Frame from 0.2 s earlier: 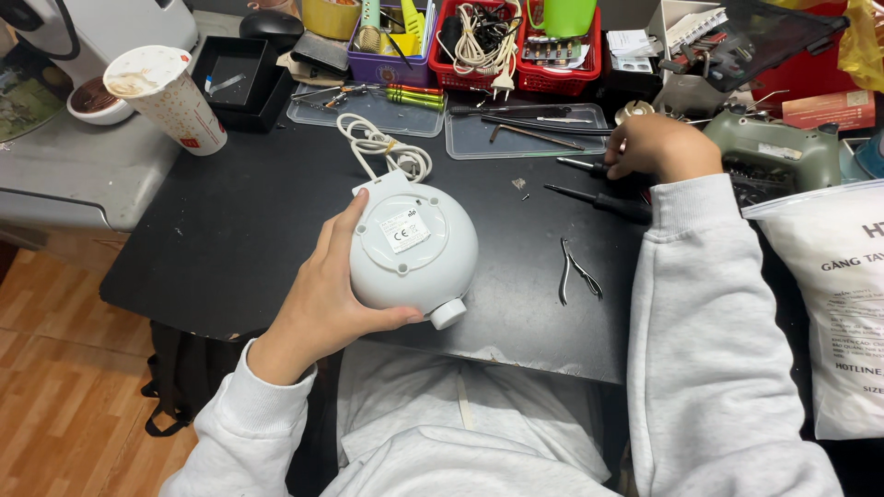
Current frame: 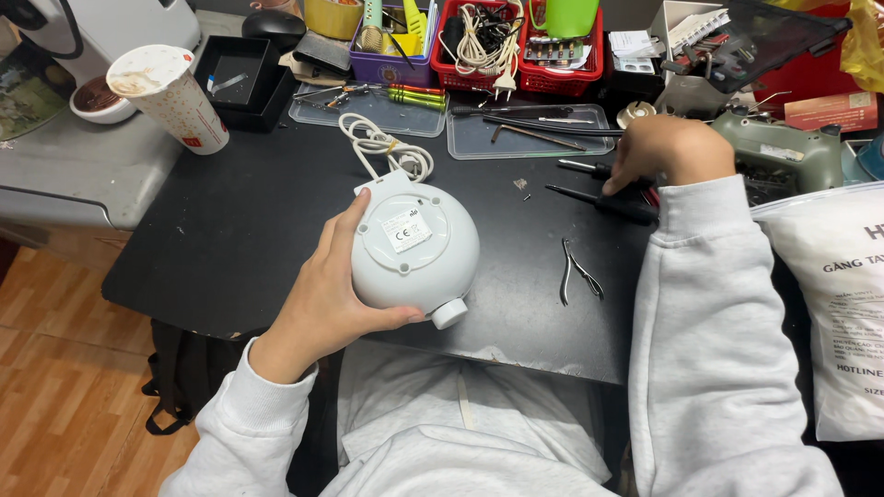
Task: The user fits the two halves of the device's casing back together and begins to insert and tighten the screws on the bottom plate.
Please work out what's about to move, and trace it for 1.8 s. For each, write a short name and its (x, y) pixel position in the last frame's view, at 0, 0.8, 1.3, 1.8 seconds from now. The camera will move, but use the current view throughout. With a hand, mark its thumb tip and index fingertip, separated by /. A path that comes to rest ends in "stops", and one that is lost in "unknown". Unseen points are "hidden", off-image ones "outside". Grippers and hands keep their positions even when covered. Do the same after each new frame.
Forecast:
round white device with power cord: (414, 250) (421, 248) (446, 256) (449, 259)
black screwdriver: (608, 203) (601, 52) (620, 79) (535, 106)
left hand: (420, 319)/(364, 191) (427, 320)/(368, 192) (451, 325)/(385, 207) (439, 329)/(389, 213)
right hand: (608, 196)/(622, 181) (613, 69)/(601, 60) (614, 87)/(643, 21) (524, 109)/(546, 36)

